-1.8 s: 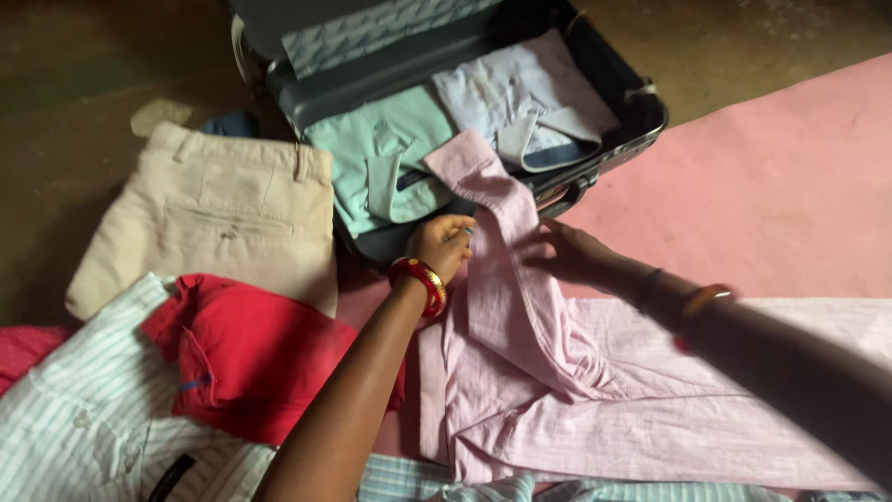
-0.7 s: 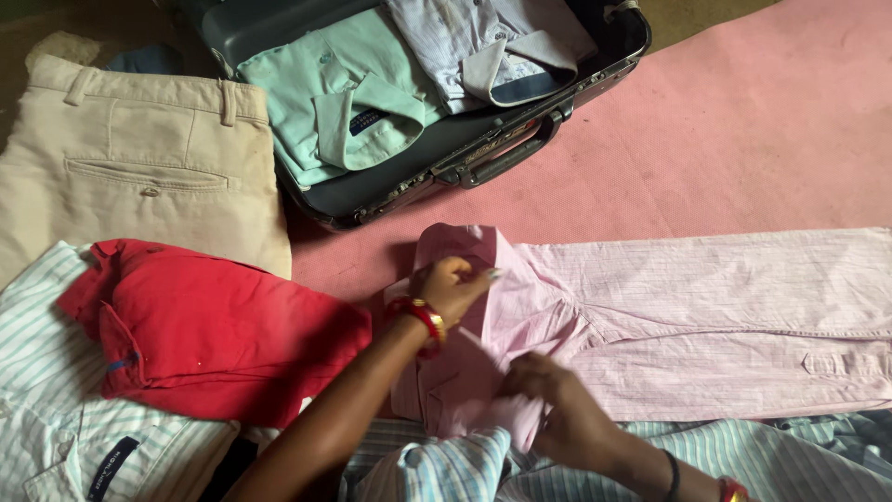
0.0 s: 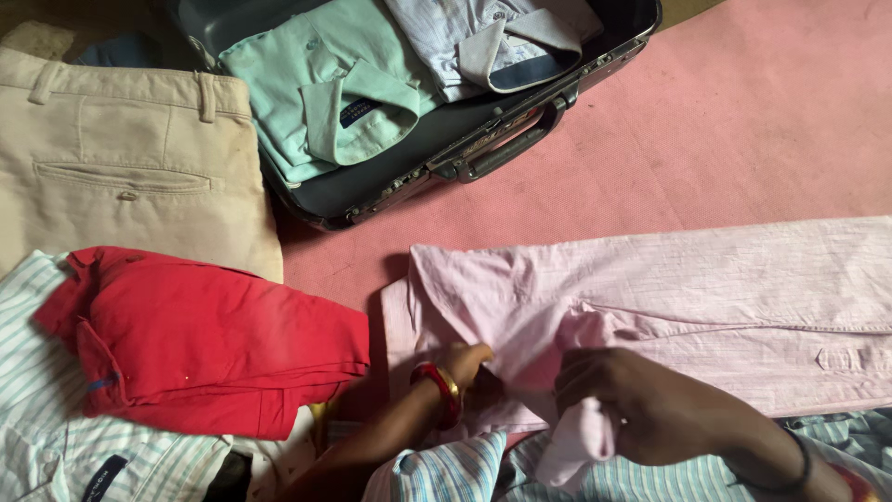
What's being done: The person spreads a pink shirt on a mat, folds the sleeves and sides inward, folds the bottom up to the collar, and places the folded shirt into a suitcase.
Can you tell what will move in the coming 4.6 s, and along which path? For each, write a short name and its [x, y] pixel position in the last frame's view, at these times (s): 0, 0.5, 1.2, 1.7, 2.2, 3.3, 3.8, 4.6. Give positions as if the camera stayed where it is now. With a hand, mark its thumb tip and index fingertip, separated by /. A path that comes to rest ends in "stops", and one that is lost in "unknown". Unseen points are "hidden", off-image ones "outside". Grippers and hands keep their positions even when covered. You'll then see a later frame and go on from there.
pink button-up shirt: [648, 321] [658, 311] [647, 309] [648, 307] [662, 305] [647, 309] [662, 311] [657, 308]
left hand: [493, 338]/[492, 354] [436, 244]/[425, 271] [482, 278]/[478, 233] [477, 285]/[443, 229] [500, 322]/[502, 266] [482, 302]/[483, 298] [482, 268]/[479, 260] [489, 258]/[489, 246]
right hand: [589, 440]/[569, 426] [566, 371]/[533, 320] [493, 290]/[493, 245] [660, 250]/[697, 213] [614, 377]/[598, 358] outside [855, 272]/[881, 243] [598, 362]/[593, 354]

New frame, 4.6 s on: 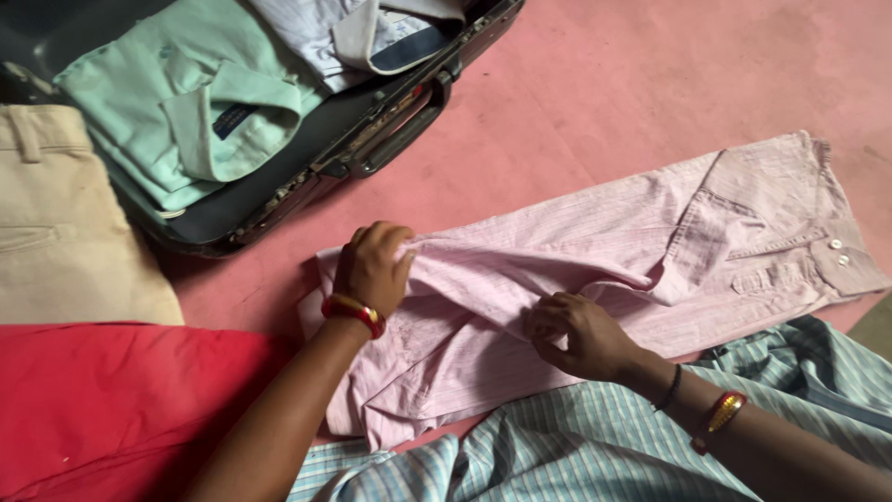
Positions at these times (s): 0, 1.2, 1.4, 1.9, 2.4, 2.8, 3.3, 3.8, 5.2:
pink button-up shirt: [585, 279] [564, 296] [563, 290] [572, 290] [590, 280] [587, 275] [594, 284] [606, 287] [577, 278]
left hand: [413, 255]/[412, 242] [502, 335]/[512, 341] [506, 342]/[517, 346] [455, 287]/[457, 280] [360, 269]/[359, 266] [379, 270]/[378, 255] [439, 298]/[411, 240] [415, 300]/[363, 243] [556, 276]/[528, 223]
right hand: [538, 343]/[532, 336] [802, 160]/[787, 155] [858, 136]/[845, 146] [724, 216]/[700, 202] [494, 278]/[493, 230] [465, 298]/[468, 242] [461, 299]/[456, 249] [506, 262]/[521, 211] [698, 224]/[723, 180]

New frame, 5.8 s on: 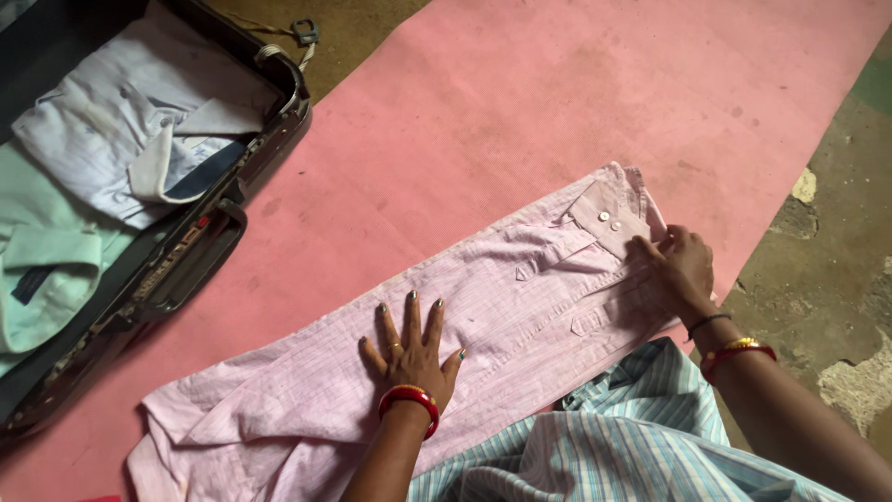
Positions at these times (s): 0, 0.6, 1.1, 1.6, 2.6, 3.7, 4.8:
pink button-up shirt: [453, 335] [444, 360] [366, 416] [368, 380] [437, 316] [435, 316] [442, 313]
left hand: [460, 355]/[438, 301] [402, 333]/[399, 306] [318, 373]/[355, 342] [408, 369]/[392, 346] [454, 340]/[460, 341] [505, 370]/[515, 346] [512, 350]/[514, 340]
right hand: [639, 243]/[669, 233] [635, 244]/[644, 235] [456, 342]/[450, 295] [500, 301]/[501, 293] [505, 346]/[510, 329] [527, 368]/[520, 336] [627, 303]/[628, 271]

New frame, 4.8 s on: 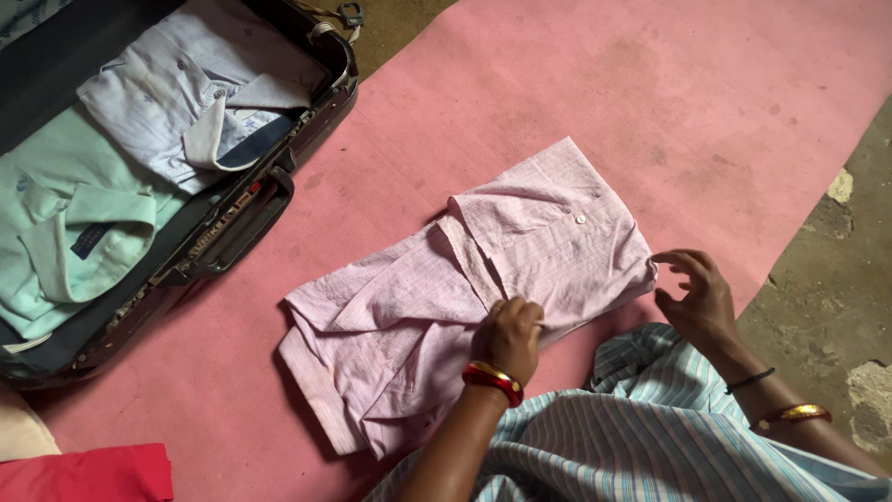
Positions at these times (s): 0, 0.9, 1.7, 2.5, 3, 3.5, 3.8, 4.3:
left hand: [535, 330]/[538, 320] [544, 321]/[549, 310] [548, 349]/[540, 344] [533, 344]/[507, 285] [501, 282]/[494, 261] [504, 276]/[491, 265] [504, 284]/[489, 267] [479, 286]/[477, 274]
right hand: [651, 289]/[653, 257] [633, 269]/[634, 244] [659, 275]/[643, 260] [551, 282]/[580, 225] [543, 309]/[547, 260] [541, 309]/[543, 261] [543, 282]/[548, 233] [503, 220]/[523, 173]

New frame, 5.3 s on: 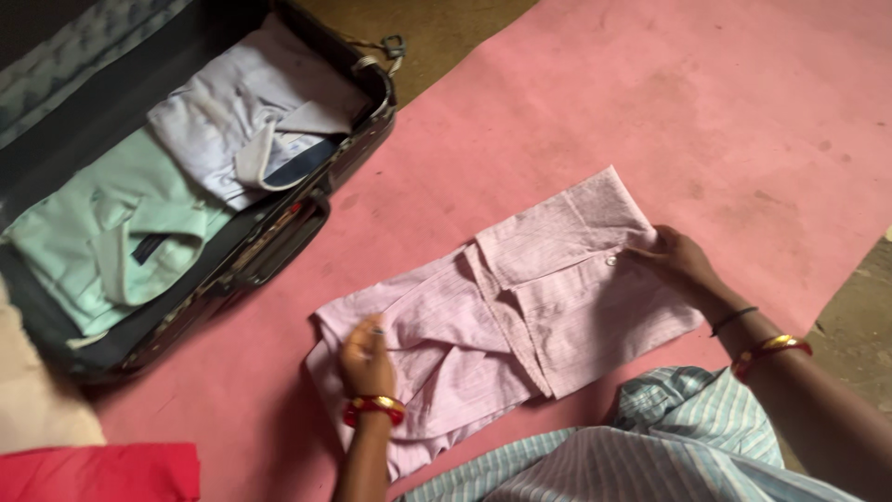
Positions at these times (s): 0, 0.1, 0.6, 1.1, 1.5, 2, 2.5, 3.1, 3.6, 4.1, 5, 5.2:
pink button-up shirt: [502, 314] [505, 314] [549, 280] [465, 311] [476, 289] [454, 247] [454, 274] [460, 273] [466, 279] [463, 283] [475, 313] [470, 315]
left hand: [386, 334]/[382, 318] [351, 340]/[330, 323] [391, 347]/[360, 326] [407, 344]/[386, 322] [422, 286]/[397, 260] [467, 314]/[487, 282] [389, 318]/[383, 300] [405, 326]/[399, 316] [406, 358]/[399, 349] [401, 354]/[395, 357] [445, 235]/[407, 185] [447, 277]/[418, 235]
right hand: [627, 252]/[643, 236] [633, 252]/[645, 243] [660, 210]/[673, 202] [460, 337]/[444, 305] [528, 312]/[516, 290] [615, 265]/[606, 254] [556, 298]/[548, 284] [547, 301]/[552, 299] [557, 307]/[559, 311] [553, 317]/[562, 312] [466, 228]/[476, 170] [456, 270]/[457, 219]

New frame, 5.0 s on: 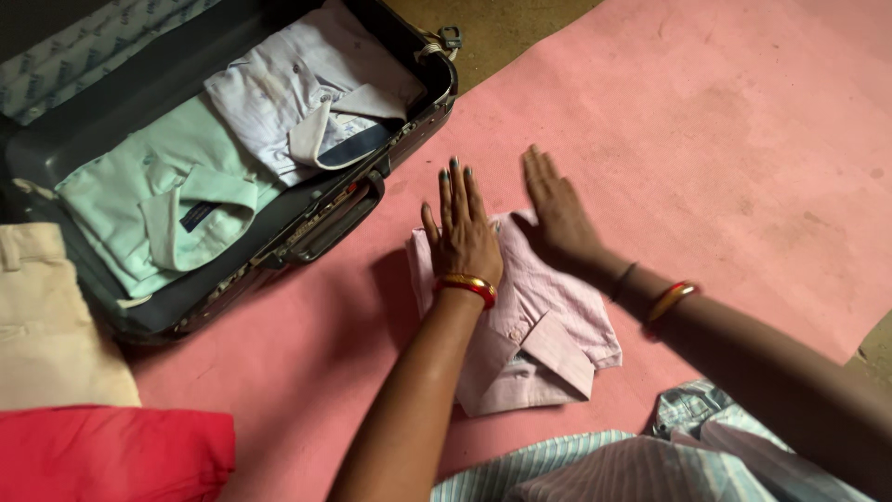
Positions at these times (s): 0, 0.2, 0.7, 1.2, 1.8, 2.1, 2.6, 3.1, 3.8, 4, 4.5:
pink button-up shirt: [519, 307] [511, 308] [509, 304] [509, 300] [505, 314] [496, 304] [498, 308] [509, 313] [514, 321] [516, 323] [518, 328]
left hand: [493, 225]/[460, 172] [488, 269]/[462, 225] [486, 257]/[432, 220] [466, 227]/[404, 199] [439, 314]/[388, 287] [455, 302]/[397, 277] [460, 334]/[408, 303] [455, 345]/[433, 323] [429, 267]/[419, 274] [424, 272]/[422, 278] [426, 268]/[421, 267]
right hand: [514, 220]/[530, 161] [500, 262]/[504, 211] [505, 249]/[526, 200] [534, 236]/[562, 193] [558, 289]/[587, 240] [558, 290]/[590, 243] [568, 332]/[590, 280] [594, 334]/[583, 292] [587, 254]/[585, 236] [577, 242]/[582, 223] [569, 239]/[574, 233]

